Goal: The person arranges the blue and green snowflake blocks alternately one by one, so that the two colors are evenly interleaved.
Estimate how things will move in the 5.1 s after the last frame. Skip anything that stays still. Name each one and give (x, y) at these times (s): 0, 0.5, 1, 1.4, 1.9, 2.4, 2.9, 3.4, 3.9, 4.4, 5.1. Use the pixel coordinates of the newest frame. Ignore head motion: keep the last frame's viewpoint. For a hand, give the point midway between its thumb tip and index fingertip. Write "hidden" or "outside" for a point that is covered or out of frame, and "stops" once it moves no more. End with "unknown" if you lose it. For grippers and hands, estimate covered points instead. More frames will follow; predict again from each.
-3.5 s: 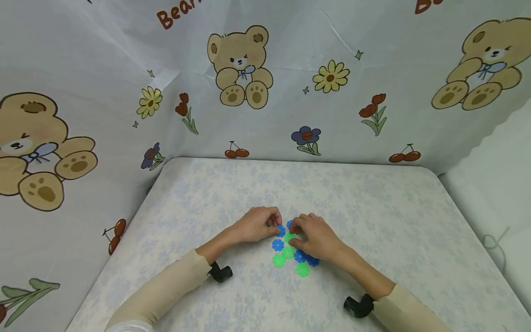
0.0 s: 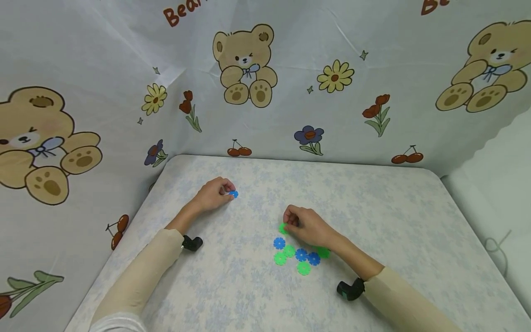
green snowflake block: (284, 229) (277, 223) (272, 219) (267, 214) (261, 210) (254, 205) (248, 202) (243, 198) stops
right hand: (288, 228) (282, 221) (277, 217) (271, 212) (265, 208) (258, 203) (252, 200) (247, 195) stops

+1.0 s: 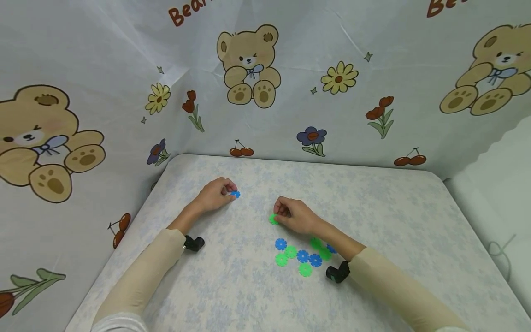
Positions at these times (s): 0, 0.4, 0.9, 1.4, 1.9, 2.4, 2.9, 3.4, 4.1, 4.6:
green snowflake block: (274, 219) (269, 215) (263, 211) (256, 206) (250, 202) (245, 198) stops
right hand: (279, 218) (273, 213) (267, 209) (260, 204) (254, 201) (249, 196) (248, 194) (248, 195) (248, 195) (267, 206)

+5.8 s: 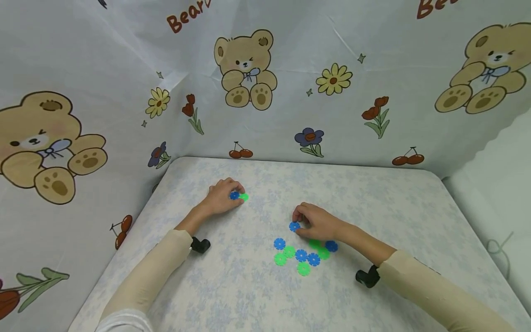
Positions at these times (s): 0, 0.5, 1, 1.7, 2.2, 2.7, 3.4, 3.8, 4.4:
blue snowflake block: (295, 226) (294, 223) (288, 218) (277, 208) (269, 204) (263, 200) (256, 198) stops
right hand: (298, 228) (297, 225) (291, 220) (281, 210) (273, 205) (267, 201) (258, 198) (257, 199) (262, 203)

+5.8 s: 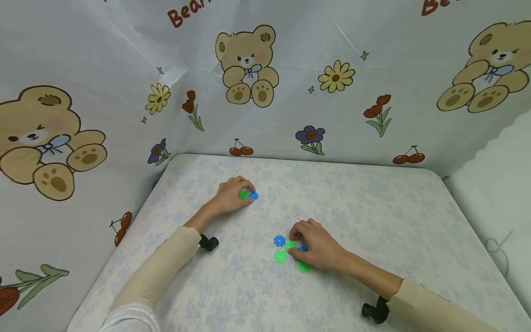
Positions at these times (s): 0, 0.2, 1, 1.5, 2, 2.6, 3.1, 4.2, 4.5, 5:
green snowflake block: (290, 246) (291, 240) (286, 225) (279, 213) (273, 207) (267, 199) stops
left hand: (258, 196) (257, 196) (257, 196) (257, 196) (257, 196) (257, 196) (257, 196) (257, 196) (261, 196) (268, 198)
right hand: (294, 248) (295, 243) (289, 228) (282, 216) (276, 209) (269, 201) (265, 197) (277, 215) (282, 237) (284, 242)

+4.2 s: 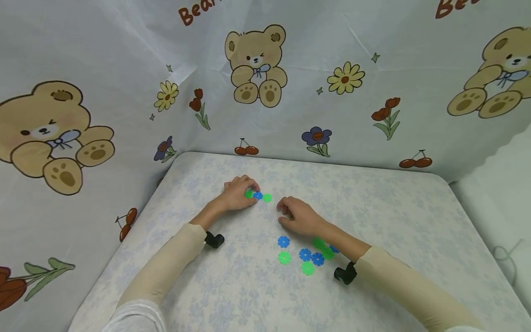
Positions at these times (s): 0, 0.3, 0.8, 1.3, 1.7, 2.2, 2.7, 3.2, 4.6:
blue snowflake block: (284, 242) (284, 242) (284, 242) (283, 237) (283, 230) (281, 220) (279, 212) (278, 205) (277, 198)
left hand: (261, 197) (266, 196) (273, 198) stops
right hand: (282, 216) (286, 238) (288, 244) (287, 238) (286, 231) (285, 223) (284, 214) (282, 206) (280, 200)

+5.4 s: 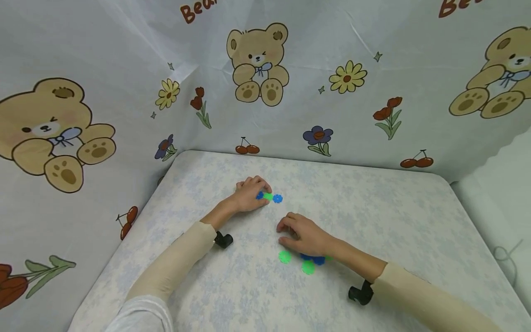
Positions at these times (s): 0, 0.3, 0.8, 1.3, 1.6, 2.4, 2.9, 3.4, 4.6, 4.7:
green snowflake block: (285, 256) (285, 256) (286, 252) (289, 241) (289, 235) (292, 217) (290, 208) (289, 201) stops
right hand: (282, 237) (286, 257) (288, 254) (291, 243) (291, 237) (294, 219) (292, 210) (291, 203) (296, 200) (298, 207)

